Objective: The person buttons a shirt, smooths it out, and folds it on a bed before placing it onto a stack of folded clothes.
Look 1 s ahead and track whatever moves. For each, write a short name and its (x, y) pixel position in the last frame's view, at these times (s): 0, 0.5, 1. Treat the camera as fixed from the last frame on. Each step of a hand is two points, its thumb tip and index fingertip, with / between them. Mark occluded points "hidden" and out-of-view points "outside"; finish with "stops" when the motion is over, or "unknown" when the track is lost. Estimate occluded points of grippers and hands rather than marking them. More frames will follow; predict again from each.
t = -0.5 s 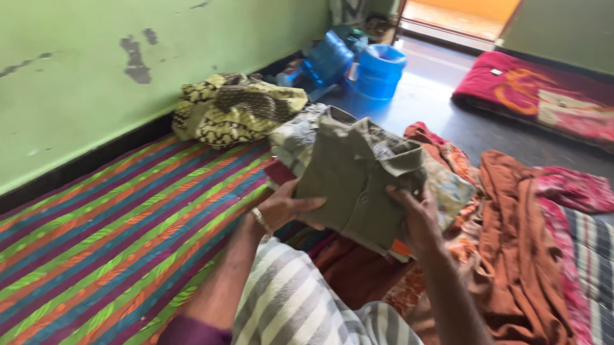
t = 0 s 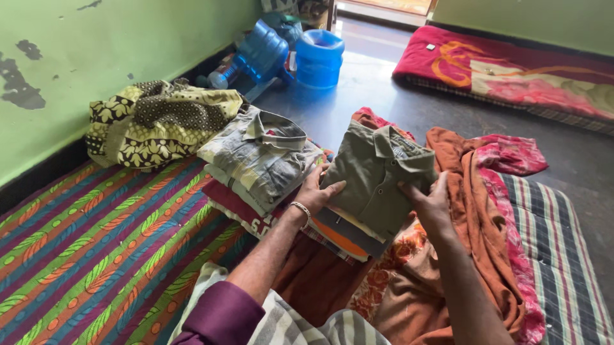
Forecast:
folded olive green shirt: (377, 178) (366, 193) (366, 193)
left hand: (346, 185)/(338, 166) (344, 188)/(344, 174) (337, 192)/(331, 177)
right hand: (403, 182)/(430, 167) (365, 177)/(384, 156) (358, 177)/(377, 160)

